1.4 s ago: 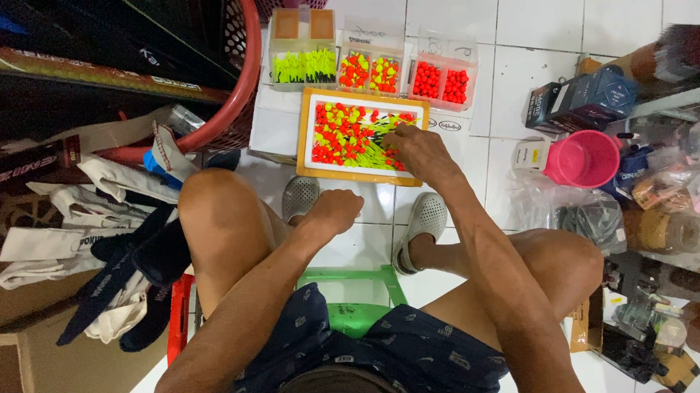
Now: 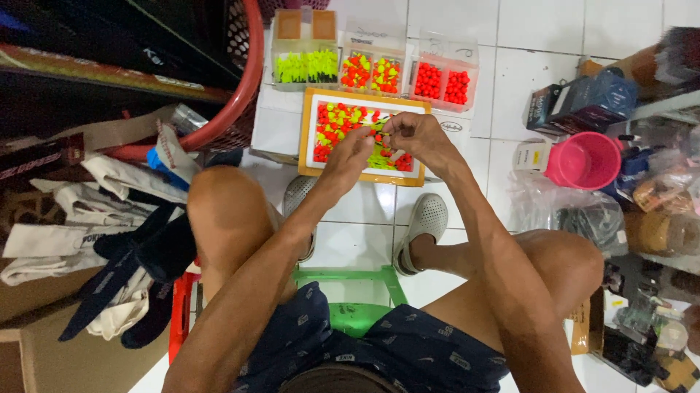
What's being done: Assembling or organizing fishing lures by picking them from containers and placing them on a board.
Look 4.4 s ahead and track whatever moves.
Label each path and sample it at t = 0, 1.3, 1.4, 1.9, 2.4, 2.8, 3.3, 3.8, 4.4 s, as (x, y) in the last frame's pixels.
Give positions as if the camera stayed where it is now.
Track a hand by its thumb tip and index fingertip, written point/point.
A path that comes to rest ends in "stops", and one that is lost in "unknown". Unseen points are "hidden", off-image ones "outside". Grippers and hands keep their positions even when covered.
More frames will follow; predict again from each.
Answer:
small red bead: hidden (373, 140) (368, 142) (361, 141) (447, 76) (466, 71) (459, 70) (462, 63) hidden
thin yellow lure stick: hidden hidden hidden hidden (370, 158) (371, 155) (373, 152) (382, 157) (386, 147)
left hand: (370, 136)/(369, 129) (364, 135)/(372, 115) (358, 135)/(367, 116) (353, 132)/(363, 113) (366, 136)/(380, 142) (385, 147)/(394, 154) (366, 149)/(385, 141) (380, 144)/(388, 140) (386, 146)/(389, 144)
right hand: (389, 145)/(385, 134) (376, 146)/(364, 141) (374, 146)/(365, 141) (368, 146)/(361, 142) (455, 79)/(449, 73) (473, 73)/(460, 69) (460, 78)/(445, 71) (460, 67)/(447, 65) (473, 66)/(462, 67)

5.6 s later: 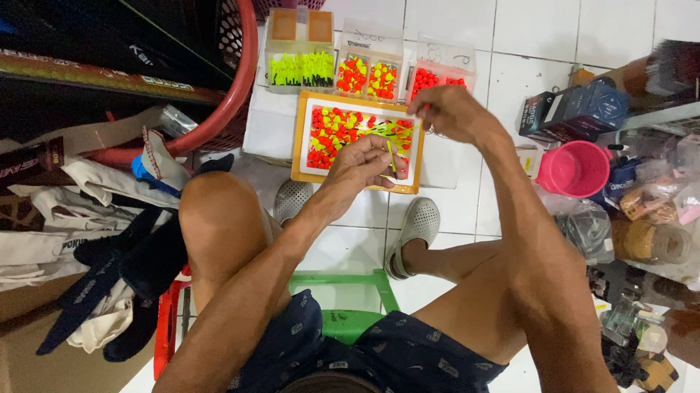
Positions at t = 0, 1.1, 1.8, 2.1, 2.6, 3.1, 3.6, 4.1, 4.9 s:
thin yellow lure stick: (390, 154) (340, 87) hidden hidden hidden hidden hidden hidden hidden
left hand: (390, 156)/(396, 151) (333, 103)/(347, 82) (281, 59)/(287, 48) (311, 63)/(330, 49) (350, 82)/(359, 91) (372, 118)/(377, 117) (386, 123)/(385, 124) (349, 67)/(365, 40) (311, 65)/(315, 45)
right hand: (424, 116)/(414, 115) (449, 76)/(442, 52) (442, 108)/(438, 99) (434, 128)/(429, 134) (379, 157)/(385, 150) (401, 145)/(396, 145) (405, 123)/(402, 122) (427, 103)/(430, 98) (428, 109)/(429, 100)

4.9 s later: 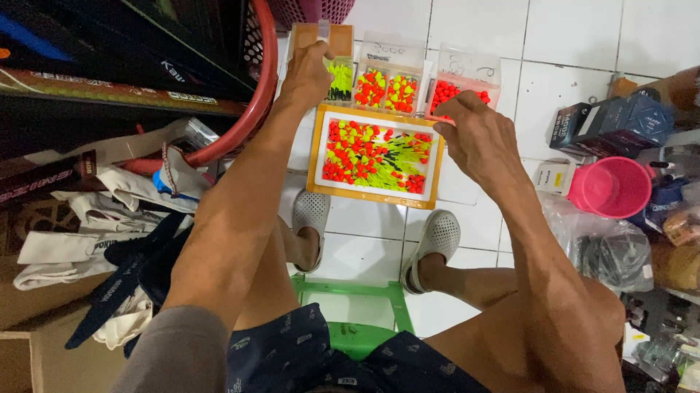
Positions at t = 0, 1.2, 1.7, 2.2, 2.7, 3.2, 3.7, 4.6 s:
left hand: (328, 77)/(333, 58) (378, 74)/(382, 81) (371, 76)/(376, 88) (376, 77)/(375, 86) (366, 82)/(375, 89) (407, 114)/(467, 119) (456, 246)/(505, 269) (377, 211)/(379, 218)
right hand: (442, 124)/(444, 115) (407, 149)/(405, 140) (402, 147)/(392, 136) (398, 147)/(389, 139) (405, 125)/(394, 124) (433, 122)/(405, 91) (463, 87)/(452, 76) (462, 92)/(457, 82)

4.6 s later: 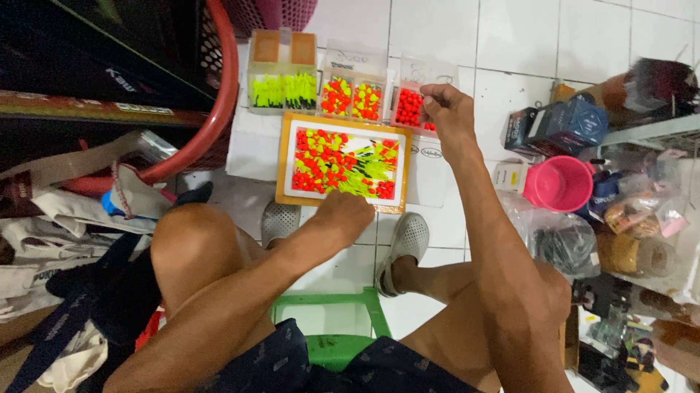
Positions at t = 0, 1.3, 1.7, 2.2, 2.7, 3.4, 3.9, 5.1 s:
small red bead: hidden hidden hidden hidden (371, 140) (427, 104) (445, 107) hidden
left hand: (351, 220)/(354, 227) (363, 259)/(373, 253) (365, 258)/(374, 255) (365, 257)/(375, 256) (367, 259)/(377, 254) (361, 261)/(372, 257) (361, 260)/(374, 256) (365, 243)/(369, 246)
right hand: (427, 101)/(422, 91) (383, 154)/(377, 151) (361, 154)/(352, 150) (366, 159)/(362, 152) (372, 145)/(368, 136) (428, 110)/(423, 100) (442, 112)/(430, 98) (368, 160)/(366, 154)

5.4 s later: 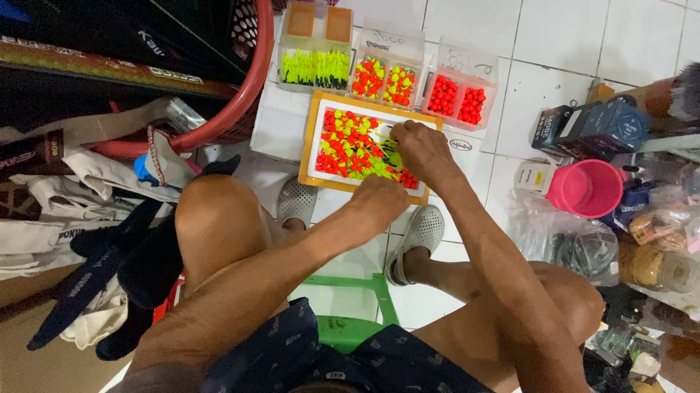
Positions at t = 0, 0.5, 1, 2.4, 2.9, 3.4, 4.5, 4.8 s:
bunch of yellow lure sticks: hidden hidden (391, 144) (394, 124) (408, 125) (398, 131) (404, 120) (419, 143)
left hand: (384, 206)/(386, 213) (382, 209)/(383, 216) (388, 146)/(387, 143) (387, 105)/(394, 105) (399, 122)/(404, 107) (391, 116)/(398, 110) (389, 110)/(393, 96) (423, 150)/(428, 139)
right hand: (401, 146)/(396, 139) (396, 145)/(393, 139) (402, 146)/(401, 137) (423, 139)/(419, 136) (418, 137)/(416, 128) (408, 143)/(407, 138) (420, 129)/(419, 126) (432, 121)/(431, 116)

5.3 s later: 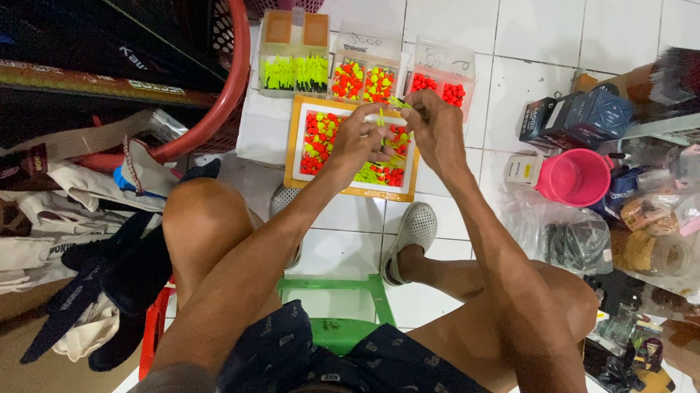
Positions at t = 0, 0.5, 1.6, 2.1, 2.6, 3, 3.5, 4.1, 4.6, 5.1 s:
bunch of yellow lure sticks: (381, 118) (395, 126) (386, 117) (373, 116) (389, 122) (385, 129) (311, 43) (309, 61) (277, 23) (298, 31)
left hand: (382, 128)/(384, 109) (392, 130)/(397, 114) (387, 126)/(386, 107) (380, 119)/(379, 106) (390, 127)/(395, 113) (394, 132)/(397, 116) (316, 54)/(320, 44) (320, 69)/(318, 65) (288, 26)/(296, 27) (299, 36)/(305, 26)
right hand: (406, 112)/(404, 108) (413, 119)/(405, 118) (398, 130)/(399, 118) (412, 121)/(410, 111) (405, 130)/(397, 130) (404, 123)/(389, 120) (467, 120)/(448, 108) (477, 125)/(451, 105) (474, 124)/(456, 114) (470, 126)/(456, 119)

